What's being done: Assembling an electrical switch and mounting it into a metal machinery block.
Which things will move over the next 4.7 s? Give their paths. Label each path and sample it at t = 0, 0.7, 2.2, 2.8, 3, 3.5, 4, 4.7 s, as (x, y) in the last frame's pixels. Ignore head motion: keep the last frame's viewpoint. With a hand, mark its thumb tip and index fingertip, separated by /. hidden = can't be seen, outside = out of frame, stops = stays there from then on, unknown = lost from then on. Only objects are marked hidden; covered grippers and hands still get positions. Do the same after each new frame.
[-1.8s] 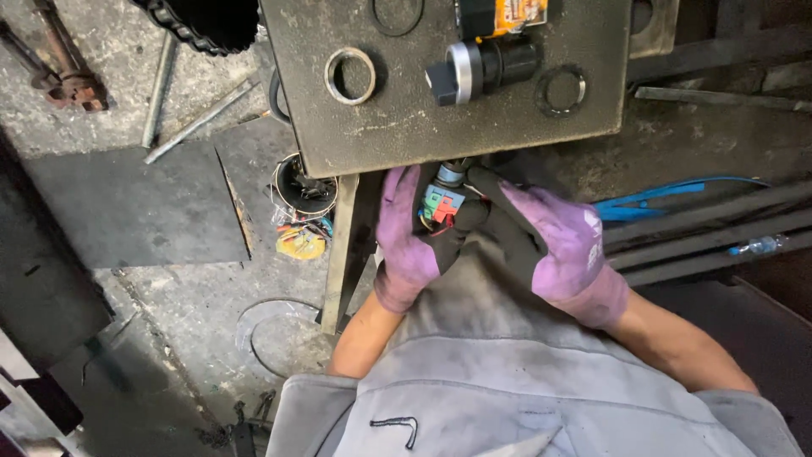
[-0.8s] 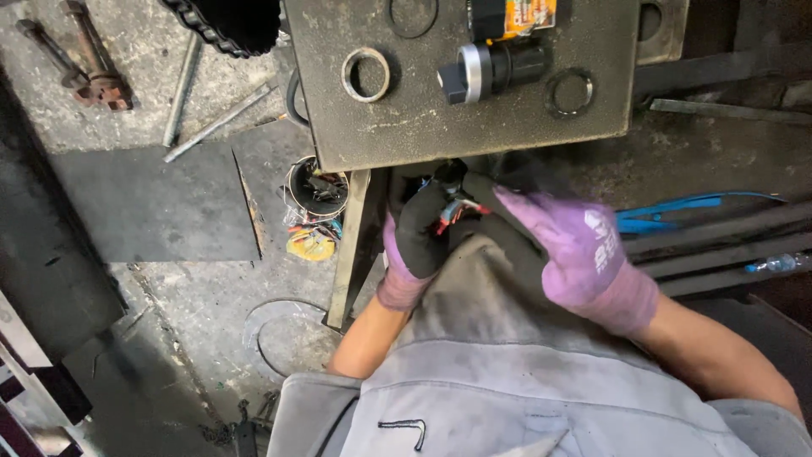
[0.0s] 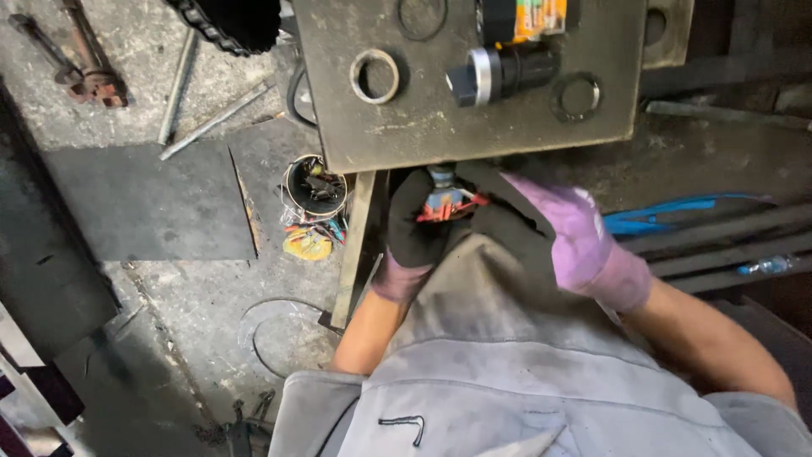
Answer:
blue rotary switch with red wires: (443, 198) (450, 199) (470, 207) (478, 198) (484, 194) (460, 186) (457, 188) (475, 191)
red screwdriver: (475, 198) (477, 206) (507, 224) (500, 211) (500, 205) (527, 193) (490, 203) (565, 220)
left hand: (441, 213)/(433, 177) (454, 218)/(423, 172) (493, 224)/(458, 167) (483, 212)/(451, 158) (476, 218)/(459, 160) (475, 202)/(427, 154) (478, 204)/(423, 151) (457, 223)/(423, 179)
right hand: (534, 224)/(507, 178) (528, 236)/(499, 194) (574, 257)/(531, 202) (556, 240)/(522, 187) (559, 246)/(526, 189) (550, 218)/(545, 178) (553, 241)/(505, 192) (518, 236)/(534, 178)

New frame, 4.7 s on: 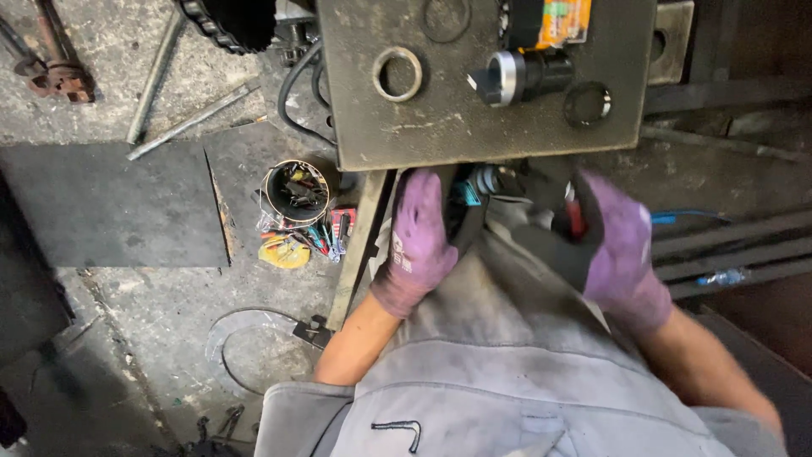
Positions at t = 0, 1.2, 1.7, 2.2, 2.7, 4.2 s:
blue rotary switch with red wires: (477, 185) (490, 218) (493, 212) (488, 220) stops
red screwdriver: (574, 213) (533, 205) (526, 199) (540, 202) (524, 203) (541, 205)
left hand: (455, 218)/(427, 169) (481, 231)/(480, 191) (486, 236)/(484, 192) (485, 237)/(481, 194) (487, 237)/(477, 181) (448, 232)/(460, 180)
right hand: (525, 229)/(543, 170) (540, 211)/(540, 166) (553, 223)/(531, 173) (511, 225)/(530, 180) (557, 218)/(520, 167) (546, 230)/(531, 168)

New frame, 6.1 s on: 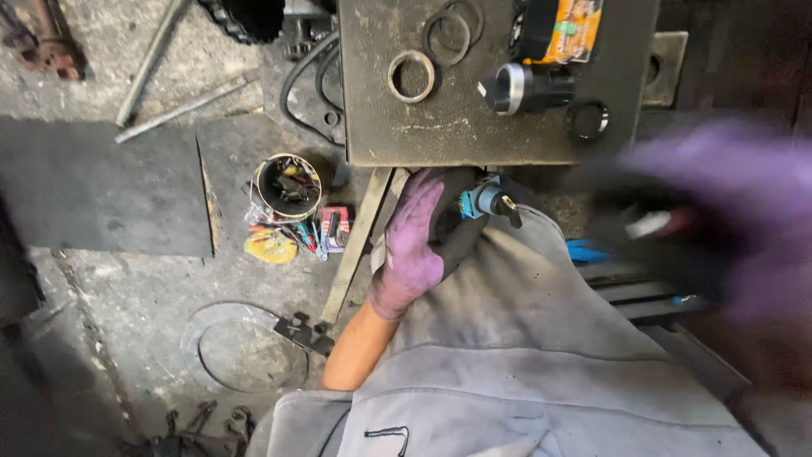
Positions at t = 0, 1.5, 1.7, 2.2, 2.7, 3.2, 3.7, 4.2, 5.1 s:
blue rotary switch with red wires: (481, 201) (456, 233) (457, 231) (458, 230) (452, 227) (449, 233) (444, 234) (447, 236) (445, 229)
red screwdriver: (666, 222) (503, 245) (502, 242) (499, 239) (489, 238) stops
left hand: (479, 220)/(449, 177) (467, 278)/(436, 202) (472, 273)/(439, 202) (472, 265)/(438, 202) (467, 262)/(432, 194) (462, 271)/(431, 203) (463, 270)/(427, 209) (458, 275)/(428, 212) (457, 272)/(421, 203)
right hand: (663, 233)/(677, 159) (529, 270)/(512, 236) (547, 257)/(521, 233) (535, 260)/(508, 224) (538, 253)/(509, 222) (537, 262)/(502, 227) (545, 278)/(495, 223) (555, 270)/(485, 226) (561, 288)/(501, 226)

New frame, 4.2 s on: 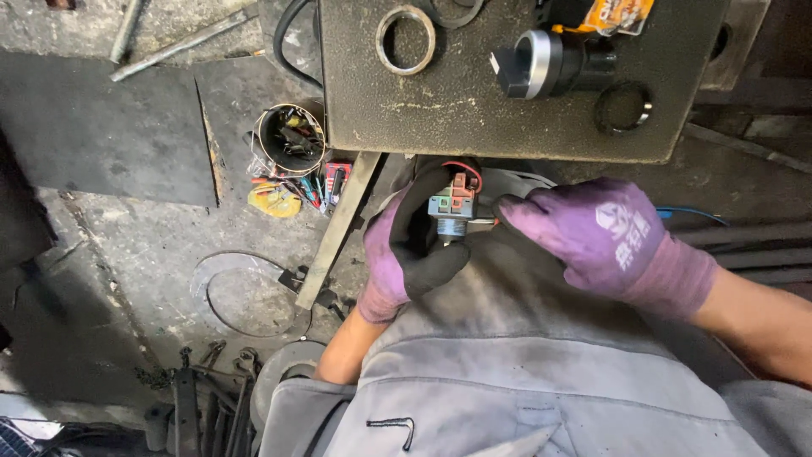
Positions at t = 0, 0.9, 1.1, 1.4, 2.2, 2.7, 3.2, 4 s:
blue rotary switch with red wires: (452, 207) (451, 200) (451, 198) (468, 234) (475, 188) (476, 190) (471, 194) (467, 182)
red screwdriver: (494, 221) (498, 218) (494, 211) (520, 232) (497, 208) (489, 215) (489, 216) (504, 201)
left hand: (460, 251)/(433, 179) (459, 249)/(426, 167) (466, 249)/(432, 167) (483, 240)/(472, 176) (448, 194)/(443, 154) (444, 196)/(432, 152) (460, 203)/(436, 159) (475, 203)/(473, 154)
right hand: (568, 253)/(496, 199) (574, 275)/(515, 202) (562, 263)/(510, 196) (518, 272)/(505, 262) (554, 249)/(514, 193) (552, 249)/(509, 203) (548, 253)/(508, 202) (534, 235)/(512, 178)

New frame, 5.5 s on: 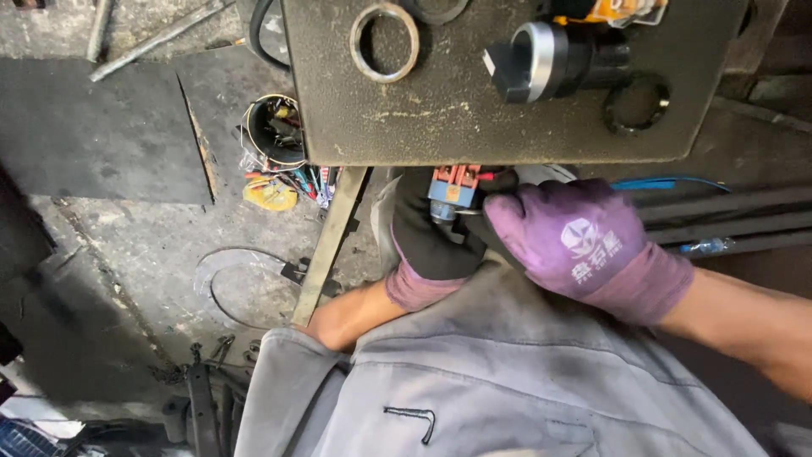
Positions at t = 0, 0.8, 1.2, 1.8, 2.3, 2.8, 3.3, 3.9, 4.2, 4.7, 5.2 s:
blue rotary switch with red wires: (450, 192) (485, 184) (512, 164) (508, 116) stops
red screwdriver: (472, 212) (584, 213) (578, 182) (564, 120) hidden outside outside outside stops
left hand: (487, 203)/(474, 168) (471, 213)/(433, 156) (500, 237)/(489, 153) (410, 390)/(402, 330) unknown
right hand: (504, 216)/(517, 211) (532, 248)/(566, 179) (600, 206)/(583, 155) (594, 142)/(576, 114) unknown

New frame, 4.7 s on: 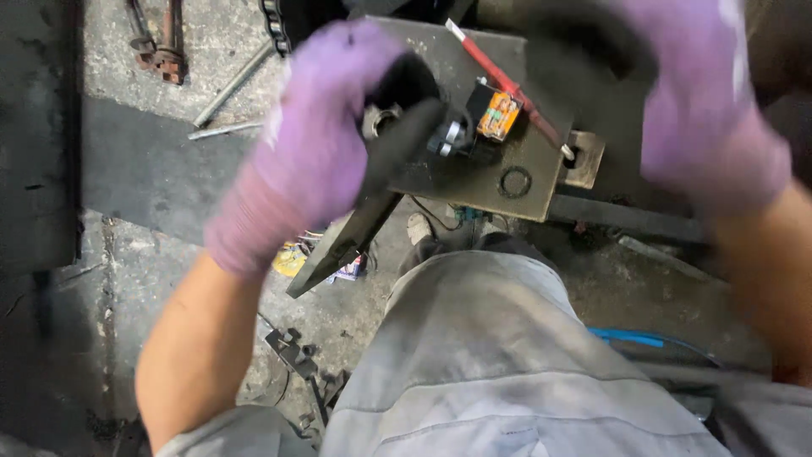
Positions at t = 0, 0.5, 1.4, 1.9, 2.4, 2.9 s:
black selector knob with silver collar: (462, 140) (462, 140) (496, 175) (519, 181) (533, 245) (422, 249)
left hand: (424, 116)/(415, 96) (432, 161)/(421, 109) (468, 223)/(449, 190) (469, 247)/(455, 203) (449, 258)/(464, 200) (324, 313)/(306, 248)
right hand: (559, 90)/(549, 39) (549, 138)/(558, 105) (525, 159)/(530, 128) (509, 220)/(517, 156) (534, 284)/(498, 226) (355, 299)/(339, 236)

